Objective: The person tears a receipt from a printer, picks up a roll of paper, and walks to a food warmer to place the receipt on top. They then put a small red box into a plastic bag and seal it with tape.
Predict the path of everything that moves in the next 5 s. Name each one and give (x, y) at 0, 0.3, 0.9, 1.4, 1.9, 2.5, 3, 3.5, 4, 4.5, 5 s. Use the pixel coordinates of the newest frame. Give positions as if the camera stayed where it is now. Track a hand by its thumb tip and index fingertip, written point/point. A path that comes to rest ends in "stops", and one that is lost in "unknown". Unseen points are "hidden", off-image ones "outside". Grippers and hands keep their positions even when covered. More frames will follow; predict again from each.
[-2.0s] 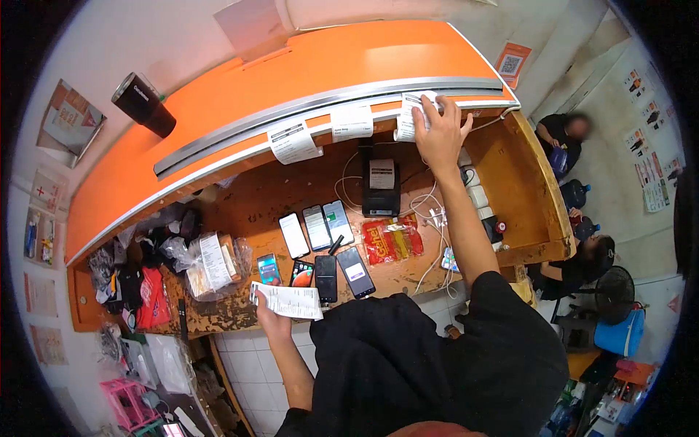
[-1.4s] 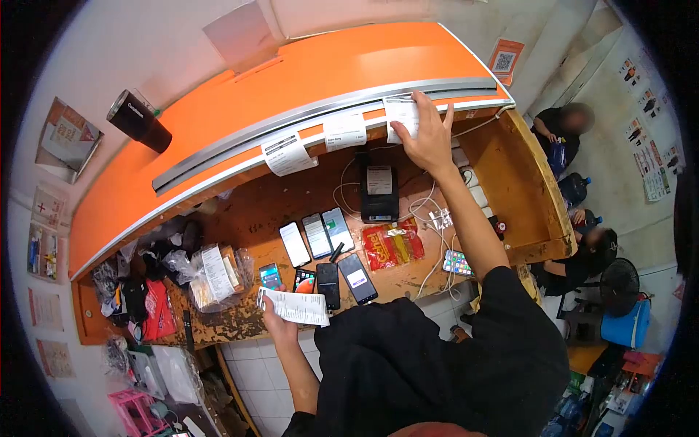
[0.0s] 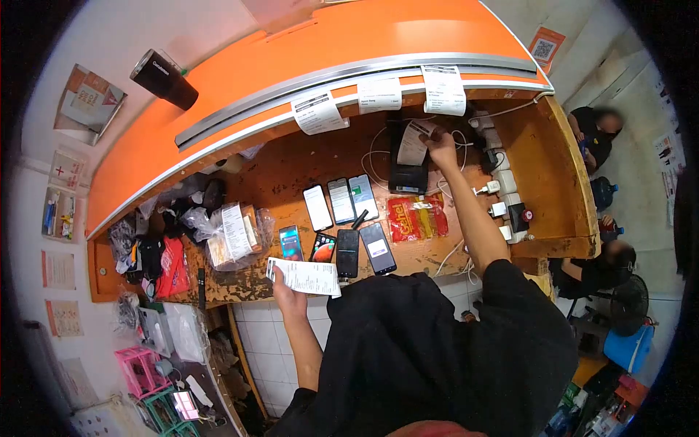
long white receipt: (306, 276) (303, 283) (265, 283) (270, 268) (387, 427) outside outside outside outside hidden outside
long curled white receipt: (414, 143) (411, 142) (406, 148) (326, 303) (397, 434) outside outside outside outside outside outside
left hand: (273, 267)/(288, 257) (270, 274)/(285, 265) (235, 268)/(250, 264) (254, 253)/(266, 250) outside outside outside outside outside unknown
right hand: (421, 136)/(426, 135) (420, 139)/(425, 135) (408, 149)/(415, 153) (317, 306)/(324, 305) outside outside outside outside outside unknown

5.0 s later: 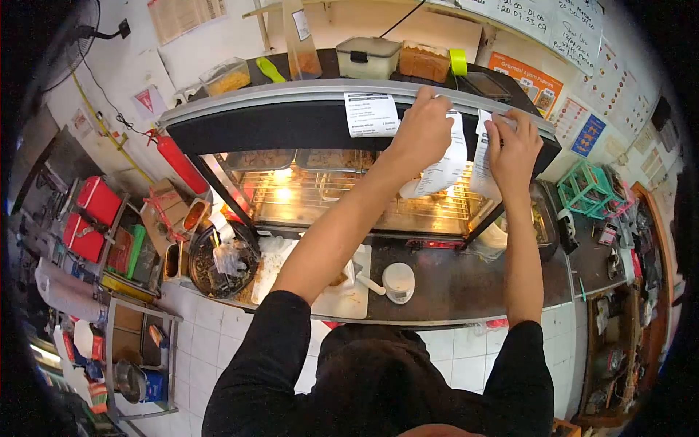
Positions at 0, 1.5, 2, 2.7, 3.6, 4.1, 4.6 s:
long white receipt: (444, 158) (447, 138) (428, 133) (418, 138) stops
white receipt with QR code: (318, 241) (318, 241) (318, 241) (318, 241) (441, 254) (515, 238) (556, 222)
red takeaway food box: (340, 275) (340, 275) (340, 275) (331, 273) (459, 303) (509, 282) (530, 279)
left hand: (450, 123)/(447, 109) (438, 113)/(448, 103) (414, 115)/(418, 104) (276, 226)/(281, 235) (437, 262)/(440, 249) (516, 238)/(516, 231) (561, 224)/(557, 217)
right hand: (493, 126)/(498, 117) (494, 131)/(499, 111) (452, 145)/(453, 120) (361, 268)/(364, 268) (489, 306)/(492, 309) (531, 275)/(529, 272) (546, 269)/(547, 261)

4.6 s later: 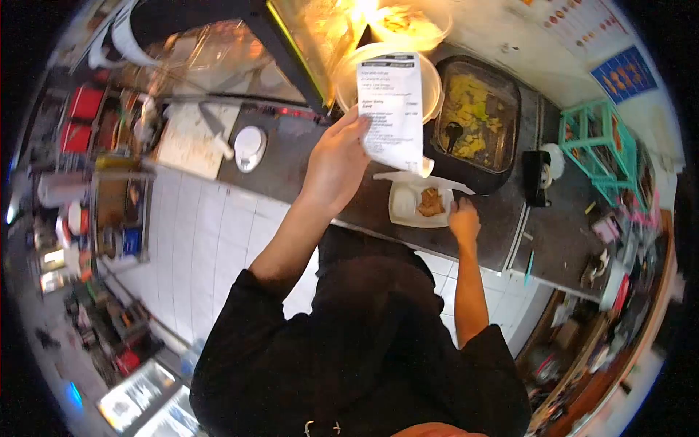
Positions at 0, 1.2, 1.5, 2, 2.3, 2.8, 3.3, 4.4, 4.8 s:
white receipt with QR code: (392, 113) (523, 216) (346, 274) (199, 366) (138, 326) (131, 352) (132, 275) (107, 316) (113, 324)
left hand: (364, 116)/(383, 100) (415, 89)/(408, 83) (356, 274)/(362, 257) (168, 378)/(165, 371) (137, 362)/(138, 357) (215, 357)/(218, 353) (139, 341)/(141, 339) (104, 358)/(105, 358) (104, 356)/(108, 358)
right hand: (458, 203)/(467, 193) (526, 244)/(528, 225) (376, 289)/(369, 277) (215, 362)/(223, 363) (140, 329)/(147, 329) (124, 342)/(127, 340) (130, 277)/(131, 275) (106, 320)/(108, 323) (111, 329)/(114, 332)

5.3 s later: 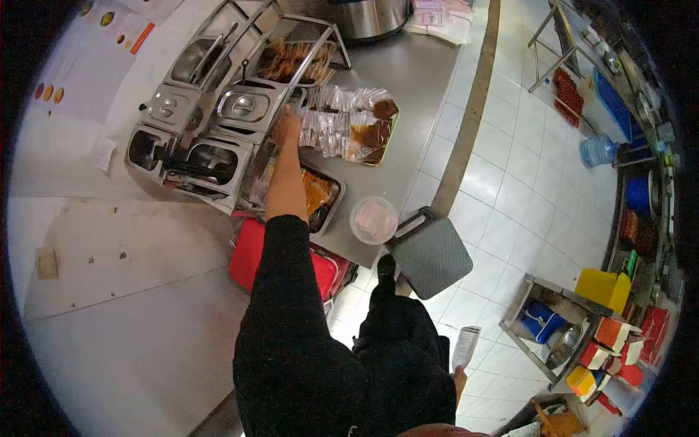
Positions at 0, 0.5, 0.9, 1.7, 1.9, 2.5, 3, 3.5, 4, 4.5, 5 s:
white receipt with QR code: (465, 347) (455, 358) (454, 360) (430, 400) (442, 429) outside outside outside outside outside outside
small clear sauce packet: hidden hidden hidden (594, 406) outside outside outside outside outside hidden hidden
left hand: (289, 106)/(287, 120) (312, 112)/(288, 112) (325, 110)/(301, 98) (618, 413)/(613, 384) unknown
right hand: (459, 365)/(452, 372) (450, 371)/(443, 378) (446, 377)/(439, 384) (420, 411)/(411, 410) (432, 436)/(423, 434) outside outside outside outside outside outside

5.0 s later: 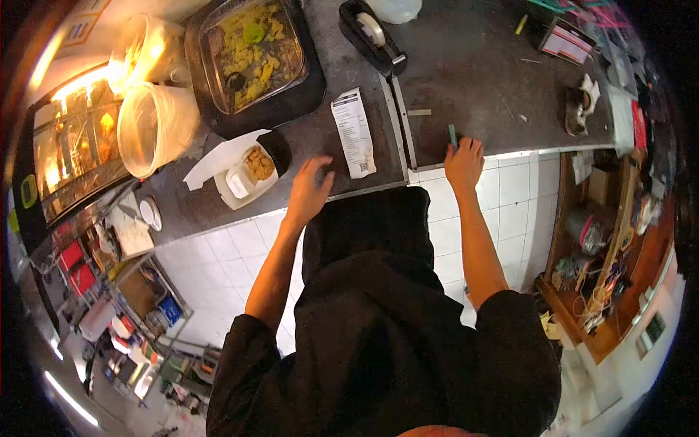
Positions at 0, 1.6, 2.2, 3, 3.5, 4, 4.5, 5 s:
red takeaway food box: (246, 175) (246, 175) (243, 178) (254, 184) (272, 164) (293, 162) (290, 157) (297, 149)
teal pen: (452, 137) hidden (429, 120) stops
left hand: (331, 175)/(327, 159) (340, 172)/(327, 146) (247, 231)/(243, 223) (240, 235)/(242, 210) (244, 173)/(222, 165) (262, 190)/(255, 182) (254, 198)/(250, 195) (261, 194)/(259, 191)
right hand: (451, 144)/(463, 142) (398, 135)/(400, 124) (391, 143)/(387, 139) (311, 228)/(318, 221) (284, 204)/(295, 195) (295, 178)/(292, 167) (306, 164)/(316, 154) (313, 157)/(315, 136)

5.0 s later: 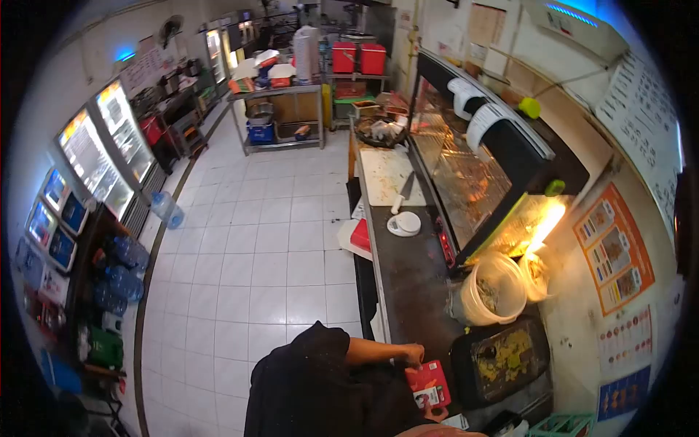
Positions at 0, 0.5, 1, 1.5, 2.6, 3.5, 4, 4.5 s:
left hand: (418, 372)/(417, 366) (417, 376)/(411, 373) (414, 390)/(438, 374) (414, 392)/(440, 376) (419, 407)/(442, 385) (418, 408)/(443, 385) (421, 407)/(443, 383) (424, 399)/(435, 376)
right hand: (428, 403)/(440, 404) (441, 403)/(444, 407) (419, 405)/(451, 389) (419, 406)/(451, 393) outside outside outside (426, 395)/(425, 402)

